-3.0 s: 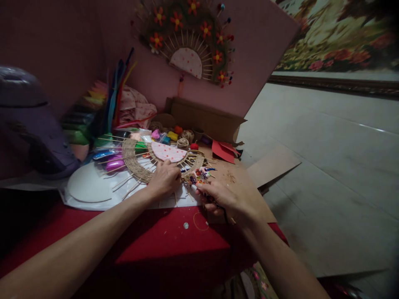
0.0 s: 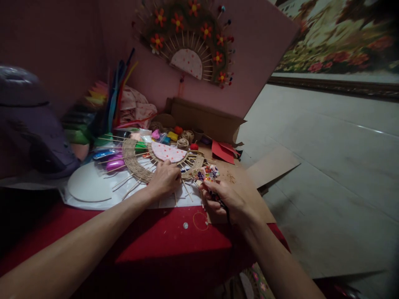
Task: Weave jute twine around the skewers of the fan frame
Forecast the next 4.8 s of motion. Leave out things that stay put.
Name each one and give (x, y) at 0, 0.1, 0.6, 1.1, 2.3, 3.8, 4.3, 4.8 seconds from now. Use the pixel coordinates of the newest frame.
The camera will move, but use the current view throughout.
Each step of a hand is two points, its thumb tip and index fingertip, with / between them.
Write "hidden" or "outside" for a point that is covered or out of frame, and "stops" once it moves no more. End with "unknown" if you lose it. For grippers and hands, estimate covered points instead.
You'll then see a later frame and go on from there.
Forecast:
floral patterned glue gun: (209, 177) (215, 175) (236, 182) stops
right hand: (202, 182)/(204, 191) (209, 178)/(211, 188) (235, 181)/(240, 181) (187, 179)/(185, 179) (191, 181)/(188, 182) (193, 181)/(185, 184) stops

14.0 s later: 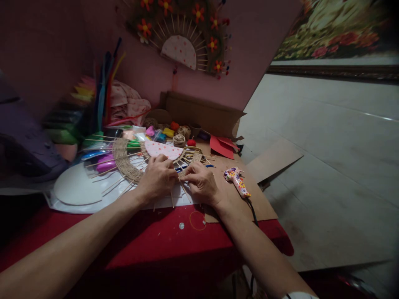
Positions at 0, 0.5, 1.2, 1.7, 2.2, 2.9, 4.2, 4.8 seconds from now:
jute twine strand: (181, 176) (185, 172) (187, 170) (192, 161) (186, 157) (181, 160) stops
left hand: (176, 176)/(177, 180) (176, 174)/(175, 176) (172, 170)/(174, 174) (169, 163)/(169, 166) (168, 163)/(168, 166) (169, 158)/(164, 167) (168, 163)/(165, 168) (169, 164)/(165, 170)
right hand: (187, 179)/(180, 183) (195, 172)/(184, 172) (189, 170)/(191, 173) (195, 159)/(192, 163) (187, 162)/(185, 158) (182, 165)/(181, 164) stops

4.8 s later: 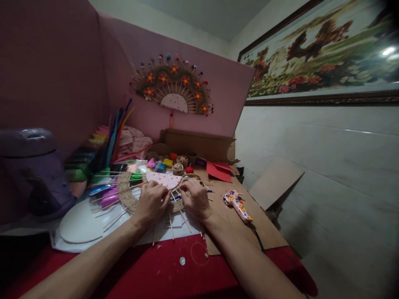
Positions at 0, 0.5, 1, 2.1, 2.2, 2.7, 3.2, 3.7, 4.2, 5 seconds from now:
jute twine strand: (180, 187) (178, 186) (179, 187) (180, 186) (180, 186) (180, 186) (181, 186) (182, 186) (183, 184) (192, 180)
left hand: (169, 192)/(166, 198) (169, 193)/(166, 198) (169, 192)/(167, 197) (169, 192)/(166, 197) (169, 192)/(167, 197) (169, 192)/(167, 197) (169, 192)/(167, 197) (169, 192)/(166, 197) (168, 192)/(166, 197) (156, 189)/(154, 189)
right hand: (181, 189)/(180, 191) (180, 190)/(179, 191) (179, 188)/(179, 190) (180, 188)/(180, 190) (180, 188)/(180, 191) (180, 188)/(180, 190) (181, 188)/(181, 190) (181, 188)/(181, 191) (184, 184)/(182, 189) (194, 179)/(193, 183)

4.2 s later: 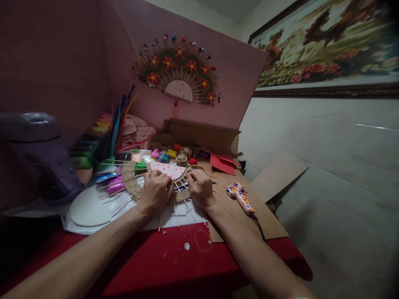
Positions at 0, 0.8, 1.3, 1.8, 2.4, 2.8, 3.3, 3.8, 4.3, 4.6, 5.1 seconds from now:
skewer fan frame with woven jute band: (162, 180) (163, 181) (163, 180) (165, 173) stops
jute twine strand: (187, 174) (196, 171) (195, 172) (196, 171) (197, 170) (184, 188) stops
left hand: (173, 182)/(170, 186) (160, 178)/(158, 178) (159, 180)/(157, 178) (161, 174)/(160, 171) (161, 169)/(164, 165) (179, 187)/(180, 188) (180, 191)/(180, 191) (180, 191)/(180, 192) (183, 189)/(181, 192) stops
right hand: (188, 174)/(186, 179) (198, 170)/(197, 174) (195, 173)/(196, 176) (199, 168)/(199, 174) (197, 169)/(196, 178) (189, 192)/(187, 187) (187, 191)/(187, 190) (186, 191)/(186, 191) (186, 191)/(186, 190) (185, 191)/(186, 189) (184, 190)/(184, 188)

